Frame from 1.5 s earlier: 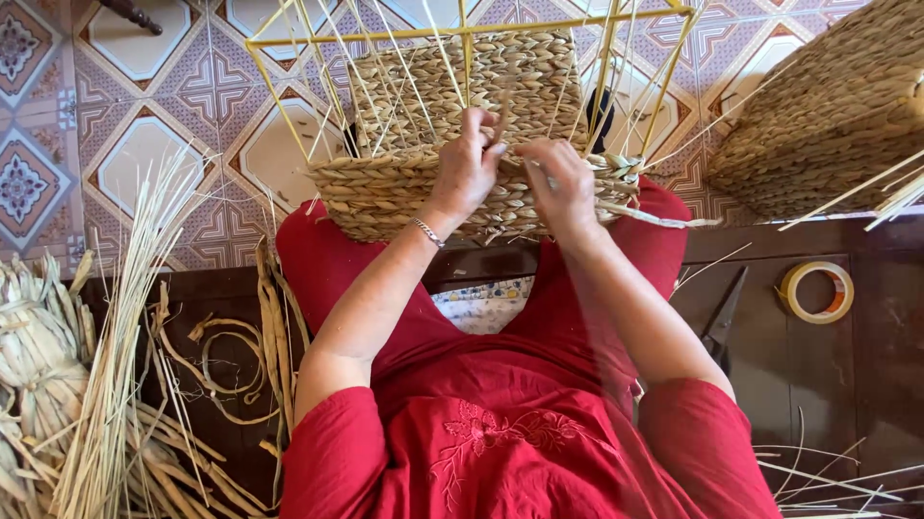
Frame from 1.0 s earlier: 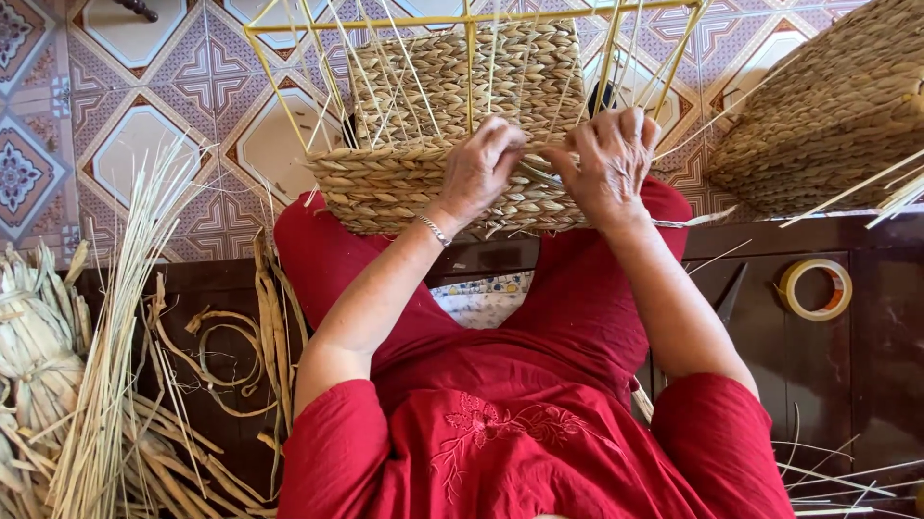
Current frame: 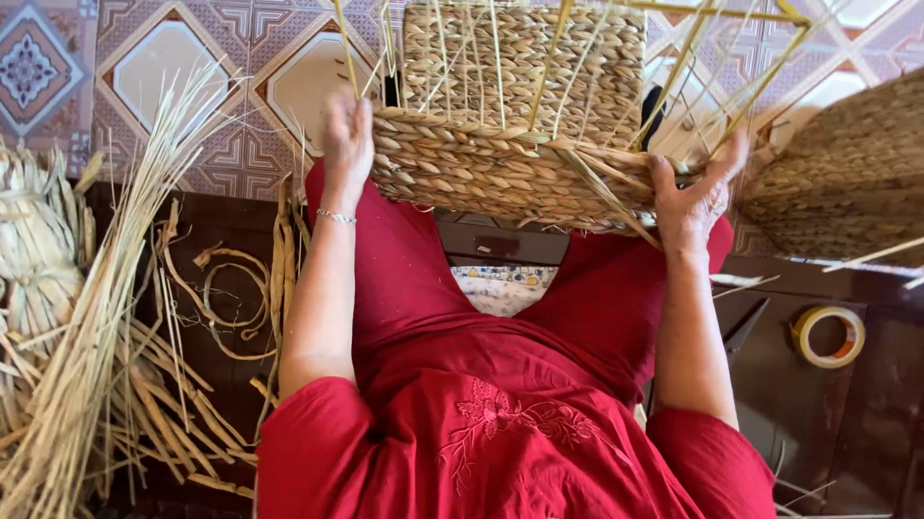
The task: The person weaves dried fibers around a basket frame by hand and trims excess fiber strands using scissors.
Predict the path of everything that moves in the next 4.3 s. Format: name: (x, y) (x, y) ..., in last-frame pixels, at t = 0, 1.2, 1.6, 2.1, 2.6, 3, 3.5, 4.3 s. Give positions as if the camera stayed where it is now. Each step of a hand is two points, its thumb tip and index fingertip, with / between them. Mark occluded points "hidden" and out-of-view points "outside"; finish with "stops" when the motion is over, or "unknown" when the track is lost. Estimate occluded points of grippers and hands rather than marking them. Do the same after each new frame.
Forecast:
partly woven basket with yellow wire frame: (520, 108) (519, 121) (522, 119) (485, 116) (552, 116) (549, 121) (553, 124) (539, 118)
long tan dried fiber strand: hidden (311, 262) (306, 252) (396, 197) (690, 324) (801, 284) (741, 231) (749, 286)
short whitish dried fiber strand: (621, 206) (622, 176) (626, 179) (669, 259) (667, 253) (642, 232) (714, 294) hidden
left hand: (366, 97)/(339, 83) (292, 231)/(281, 232) (279, 227)/(289, 233) (398, 217)/(397, 207) (561, 174)/(569, 152) (574, 153)/(577, 152) (579, 171)/(577, 168) (585, 152)/(611, 151)
right hand: (656, 163)/(740, 133) (665, 151)/(737, 108) (670, 156)/(738, 117) (603, 167)/(590, 157) (885, 209)/(883, 208) (678, 183)/(688, 180) (595, 162)/(619, 162) (644, 186)/(646, 179)

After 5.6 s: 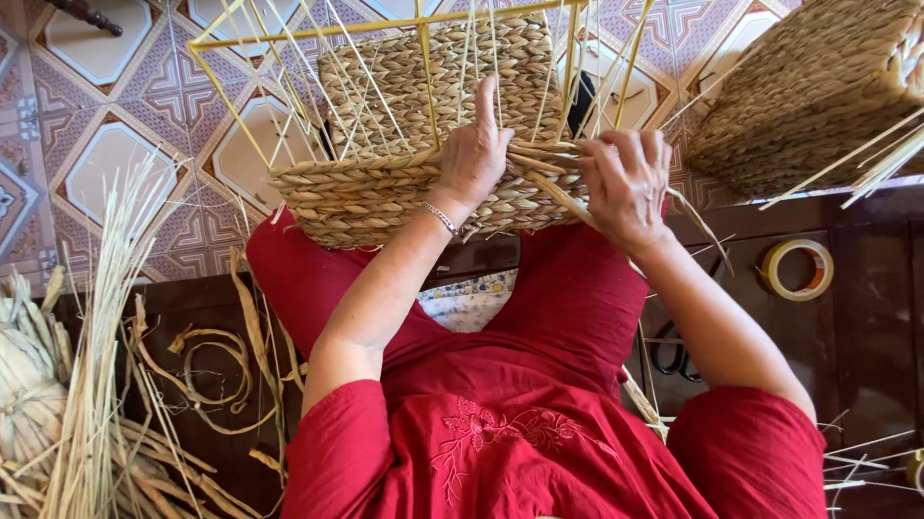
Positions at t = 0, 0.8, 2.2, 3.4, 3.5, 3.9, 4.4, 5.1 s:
long tan dried fiber strand: (577, 206) (671, 139) (660, 160) (612, 231) (705, 235) (689, 213) (761, 105) (755, 132)
left hand: (510, 127)/(491, 78) (514, 159)/(529, 156) (523, 116)/(527, 113) (525, 139)/(527, 134) (533, 131)/(527, 124) (532, 108)/(539, 105) (540, 160)/(561, 127) (545, 137)/(536, 144)
right hand: (577, 166)/(583, 150) (559, 142)/(557, 133) (575, 174)/(575, 162) (558, 137)/(586, 134) (562, 147)/(586, 146) (590, 173)/(608, 163) (624, 96)/(632, 108) (571, 131)/(602, 120)

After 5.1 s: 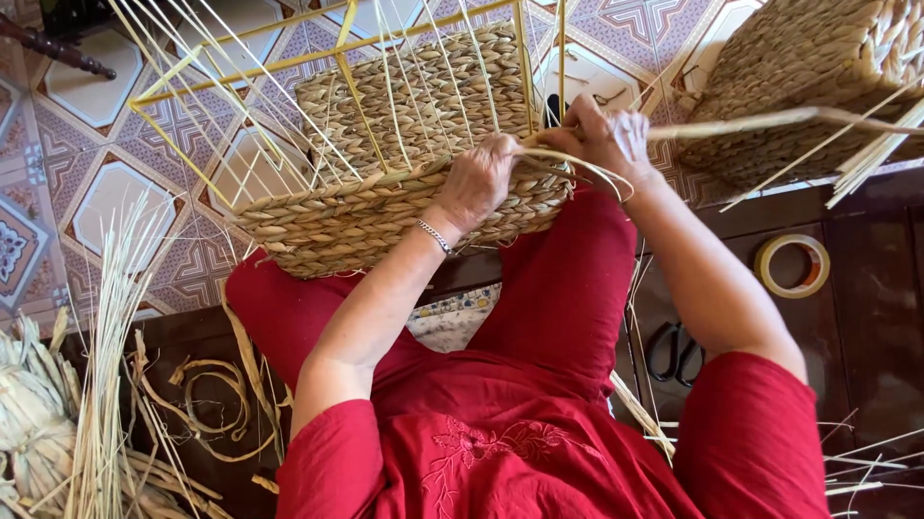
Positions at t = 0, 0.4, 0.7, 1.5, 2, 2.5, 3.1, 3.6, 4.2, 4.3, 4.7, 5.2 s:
partly woven basket with yellow wire frame: (397, 141) (394, 140) (397, 144) (393, 143) (392, 144) (396, 146) (395, 144) (402, 142) (390, 141) (409, 148) (437, 159) (429, 169)
long tan dried fiber strand: (729, 127) (721, 171) (743, 136) (711, 190) (743, 162) (728, 160) (697, 187) (687, 187) (677, 204) (688, 215) (614, 176) (598, 174)
long pale dried fiber strand: hidden hidden hidden hidden hidden hidden hidden hidden hidden hidden (222, 355) (244, 333)
left hand: (518, 147)/(510, 154) (514, 120)/(505, 73) (529, 125)/(536, 120) (560, 147)/(535, 146) (554, 129)/(546, 132) (528, 133)/(530, 113) (559, 131)/(541, 117) (529, 145)/(517, 142) (436, 171)/(437, 161) (322, 213)/(322, 206) (178, 327)/(178, 324) (240, 339)/(232, 338)
right hand: (544, 138)/(576, 125) (565, 172)/(571, 145) (585, 152)/(591, 145) (601, 106)/(603, 103) (605, 80)/(618, 78) (574, 114)/(581, 106) (592, 95)/(601, 84) (554, 126)/(577, 128) (563, 120)/(574, 125) (581, 118)/(588, 122) (610, 139)/(611, 141) (593, 137)/(598, 140)

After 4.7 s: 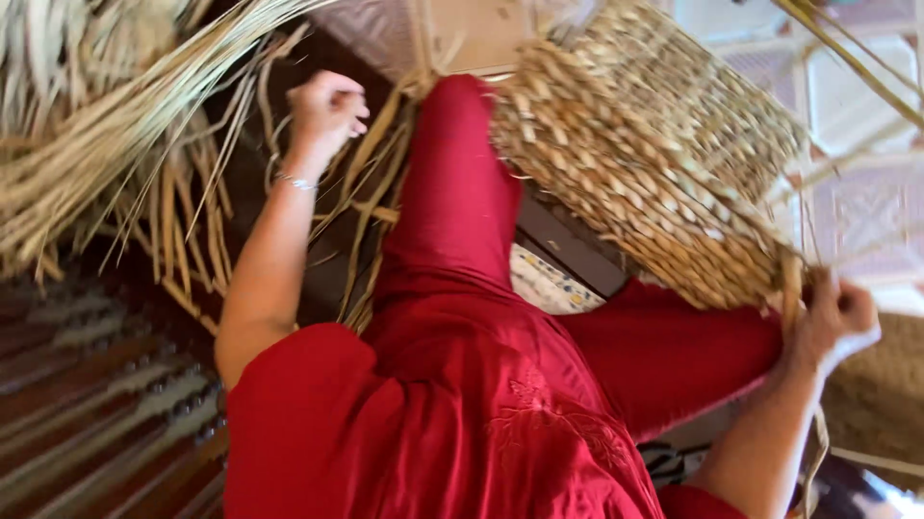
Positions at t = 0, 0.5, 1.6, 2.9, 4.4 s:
partly woven basket with yellow wire frame: (657, 159) (645, 160) (649, 126) (709, 139) (714, 135)
long tan dried fiber strand: (794, 310) (792, 299) (819, 357) (800, 342) (805, 302)
long pale dried fiber strand: (368, 151) (380, 146) hidden (599, 123) (903, 331)
left hand: (360, 96)/(362, 94) (370, 147)/(365, 140) (761, 212)/(786, 192) (786, 254)/(806, 242) (817, 235)/(862, 215)

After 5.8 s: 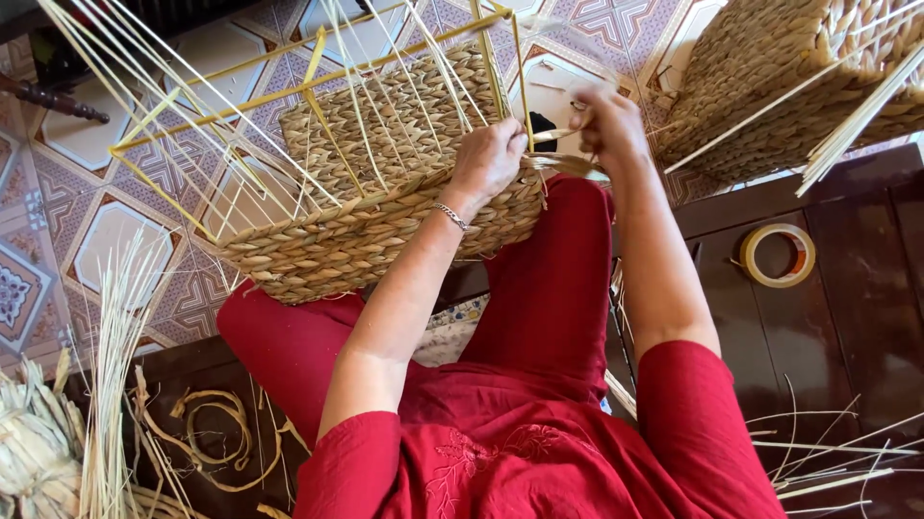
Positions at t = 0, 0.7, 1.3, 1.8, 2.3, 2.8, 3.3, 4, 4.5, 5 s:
long tan dried fiber strand: (563, 163) (598, 156) (636, 149) hidden hidden hidden hidden hidden hidden hidden
long pale dried fiber strand: (556, 134) (493, 174) (360, 208) (391, 262) (511, 322) (522, 332) (538, 335) (445, 257) (393, 145) (392, 196)
left hand: (523, 139)/(520, 146) (547, 171)/(550, 149) (513, 148)/(521, 135) (521, 166)/(530, 148) (515, 139)/(488, 88) (527, 165)/(514, 131) (414, 217)/(430, 219) (509, 146)/(499, 118) (511, 194)/(515, 187) (462, 188)/(475, 166)
right hand: (589, 87)/(577, 96) (573, 137)/(562, 141) (552, 145)/(549, 153) (544, 126)/(542, 121) (537, 114)/(524, 121) (525, 122)/(521, 122) (538, 120)/(538, 112) (535, 146)/(531, 131) (510, 138)/(508, 135) (509, 127)/(522, 110)

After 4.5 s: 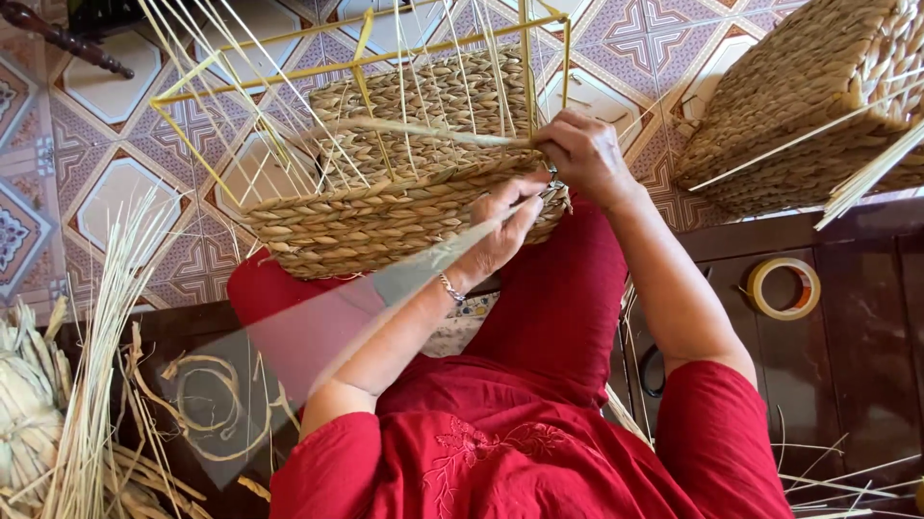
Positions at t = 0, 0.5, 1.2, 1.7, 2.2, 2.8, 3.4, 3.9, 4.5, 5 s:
partly woven basket with yellow wire frame: (407, 156) (407, 155) (405, 158) (406, 152) (405, 150) (400, 152) (406, 150) (400, 163) (440, 186) (440, 188)
long pale dried fiber strand: (426, 133) (416, 184) (403, 167) (400, 185) (469, 166) (477, 153) (431, 125) (450, 180) (449, 197) (463, 180)
left hand: (535, 196)/(540, 190) (486, 185)/(503, 164) (515, 154)/(514, 149) (527, 215)/(534, 195) (468, 162)/(469, 157) (460, 151)/(460, 144) (491, 160)/(500, 171) (434, 184)/(431, 176) (379, 227)/(367, 237) (279, 348)/(277, 348)
right hand: (542, 142)/(540, 138) (541, 131)/(556, 116) (543, 143)/(542, 142) (526, 139)/(525, 130) (531, 129)/(533, 134) (511, 155)/(507, 149) (523, 132)/(515, 132) (511, 147)/(508, 145) (579, 153)/(569, 149) (578, 150)/(570, 144)

